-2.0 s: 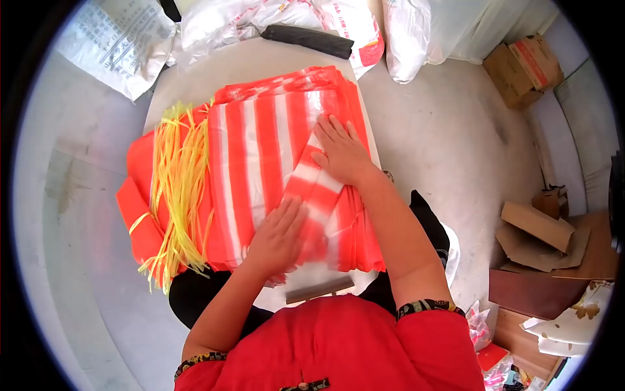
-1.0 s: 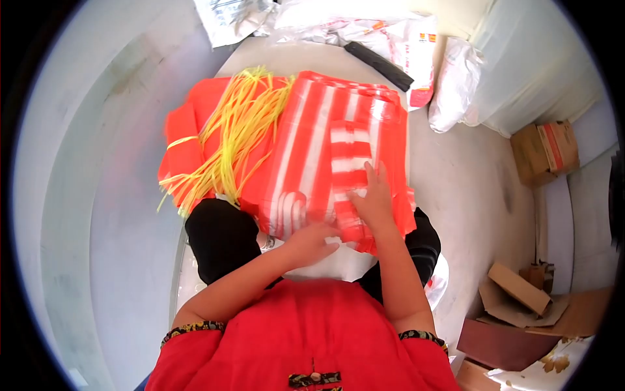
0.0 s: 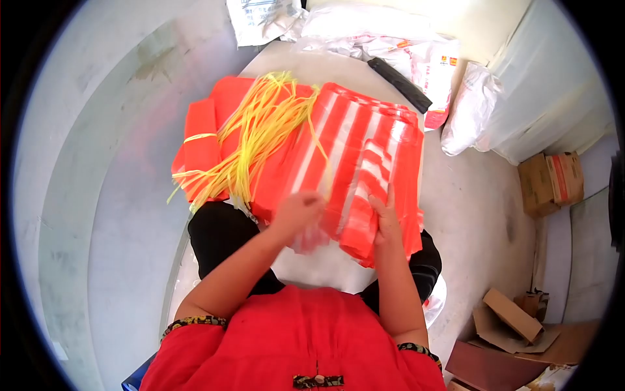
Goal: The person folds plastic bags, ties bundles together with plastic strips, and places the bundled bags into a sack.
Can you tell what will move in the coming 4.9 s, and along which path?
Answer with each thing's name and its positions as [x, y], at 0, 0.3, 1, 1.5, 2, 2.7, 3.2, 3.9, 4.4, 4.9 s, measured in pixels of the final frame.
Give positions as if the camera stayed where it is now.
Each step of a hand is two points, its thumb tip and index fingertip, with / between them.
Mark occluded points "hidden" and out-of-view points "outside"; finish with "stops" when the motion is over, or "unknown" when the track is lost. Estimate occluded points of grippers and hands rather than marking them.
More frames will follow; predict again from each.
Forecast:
folded bundle of red-and-white striped plastic bags: [368, 200] [374, 207] [384, 197] [390, 195] [386, 197] [395, 196] [389, 201] [382, 206] stops
yellow plastic tying strip: [317, 145] [336, 160] [405, 206] [398, 190] [385, 174] [389, 182] [386, 192] stops
left hand: [325, 203]/[324, 206] [349, 215]/[349, 211] [375, 199]/[370, 187] [377, 201]/[372, 189] [360, 178]/[360, 174] [392, 184]/[396, 175] [380, 190]/[379, 187] [373, 189]/[364, 188] [369, 194]/[357, 192] [389, 202]/[386, 201]
right hand: [370, 197]/[386, 183] [376, 206]/[399, 192] [422, 219]/[423, 207] [408, 191]/[400, 189] [386, 187]/[380, 179] [386, 188]/[383, 187] [391, 200]/[391, 187] [391, 197]/[391, 192] [385, 195]/[385, 199] [373, 195]/[374, 197]

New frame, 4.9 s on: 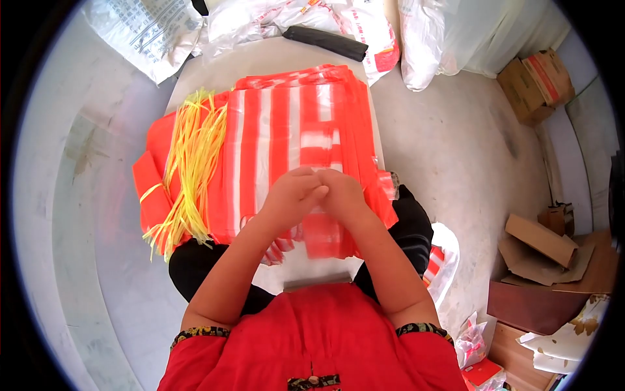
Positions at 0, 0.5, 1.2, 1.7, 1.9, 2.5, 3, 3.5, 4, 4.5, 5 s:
folded bundle of red-and-white striped plastic bags: [321, 192] [321, 194] [321, 193] [320, 194] [320, 194] [320, 197] [309, 227] [326, 242] [362, 249] [434, 285] [407, 279]
yellow plastic tying strip: [325, 176] [324, 173] [320, 179] [318, 187] [317, 186] [319, 191] [310, 219] [327, 237] [353, 237] [430, 281] [402, 279]
left hand: [324, 191]/[322, 190] [313, 184]/[314, 182] [311, 191]/[311, 189] [312, 187]/[309, 186] [307, 185]/[304, 184] [310, 220]/[303, 197] [305, 236]/[311, 226] [316, 239]/[327, 236] [347, 238]/[355, 232] [402, 290]/[405, 285] [399, 275]/[399, 280]
right hand: [313, 185]/[317, 185] [318, 185]/[320, 183] [324, 185]/[318, 179] [325, 194]/[320, 188] [326, 191]/[323, 187] [334, 200]/[342, 173] [329, 250]/[338, 218] [340, 242]/[332, 244] [364, 263]/[388, 220] [431, 289]/[440, 274] [401, 292]/[417, 284]

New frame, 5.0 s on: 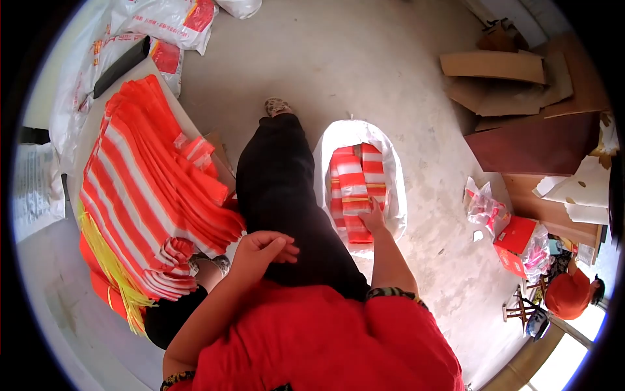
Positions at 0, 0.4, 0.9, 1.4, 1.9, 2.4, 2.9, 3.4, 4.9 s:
folded bundle of red-and-white striped plastic bags: [353, 198] [346, 185] [345, 185] [345, 185] [345, 185] [345, 185] [345, 185] hidden hidden
yellow plastic tying strip: [353, 198] [346, 182] [345, 185] [344, 186] [344, 186] [344, 186] hidden hidden hidden
left hand: [281, 237]/[290, 240] [281, 238]/[290, 241] [284, 238]/[293, 240] [282, 238]/[291, 241] [285, 237]/[295, 241] [288, 239]/[298, 239] [162, 310]/[166, 300] [160, 330]/[161, 332] [147, 321]/[146, 321]
right hand: [360, 214]/[372, 194] [349, 194]/[362, 180] [346, 219]/[341, 205] [371, 194]/[383, 182] [365, 195]/[374, 176] [345, 183]/[350, 166] [293, 107]/[291, 93] [249, 159]/[259, 150] [290, 159]/[284, 148]

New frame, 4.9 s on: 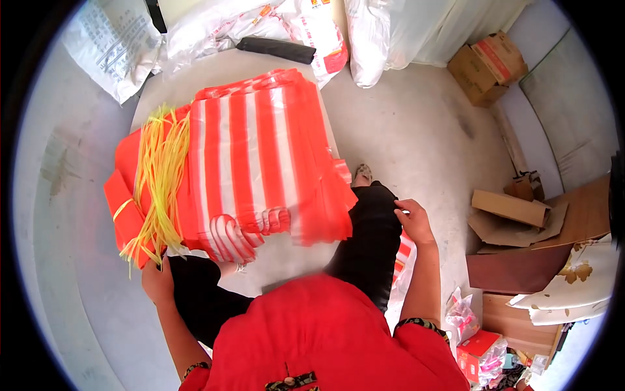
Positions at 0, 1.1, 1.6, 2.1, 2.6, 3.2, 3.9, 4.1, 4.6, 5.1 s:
right hand: [398, 210]/[396, 202] [379, 229]/[377, 226] [374, 215]/[372, 212] [373, 241]/[370, 235] [398, 232]/[398, 226] [395, 237]/[395, 233] [386, 240]/[383, 232] [391, 241]/[386, 237] [388, 239]/[383, 234] [386, 232]/[383, 226]

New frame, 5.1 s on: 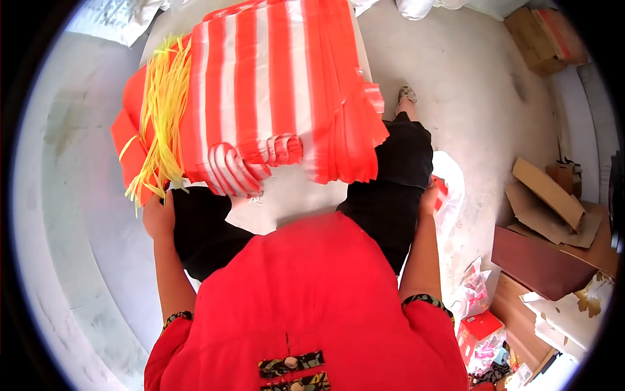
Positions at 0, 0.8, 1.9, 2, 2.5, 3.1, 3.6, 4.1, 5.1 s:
right hand: [419, 180]/[417, 172] [413, 186]/[408, 180] [402, 192]/[402, 181] [395, 193]/[393, 186] [383, 174]/[383, 173] [345, 156]/[345, 155] [348, 173]/[347, 169] [420, 137]/[429, 133] [430, 108]/[433, 112]

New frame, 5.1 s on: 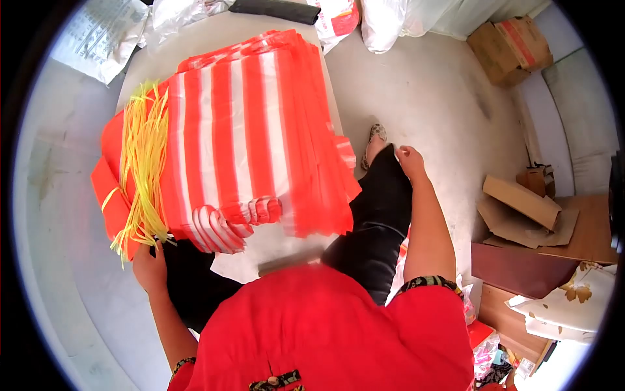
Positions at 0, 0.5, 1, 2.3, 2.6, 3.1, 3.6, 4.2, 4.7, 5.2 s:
left hand: [157, 242]/[151, 242] [159, 238]/[154, 240] [159, 239]/[154, 241] [155, 247]/[150, 249] [154, 249]/[149, 249] [155, 250]/[149, 247] [156, 247]/[151, 248] [158, 247]/[152, 250] [152, 252]/[148, 256] [145, 251]/[144, 259]
right hand: [398, 149]/[401, 152] [409, 156]/[409, 160] [395, 183]/[396, 181] [389, 231]/[387, 229] [386, 229]/[388, 226] [385, 222]/[387, 217] [384, 240]/[391, 231] [393, 264]/[394, 261] [342, 251]/[342, 247] [253, 204]/[244, 196]

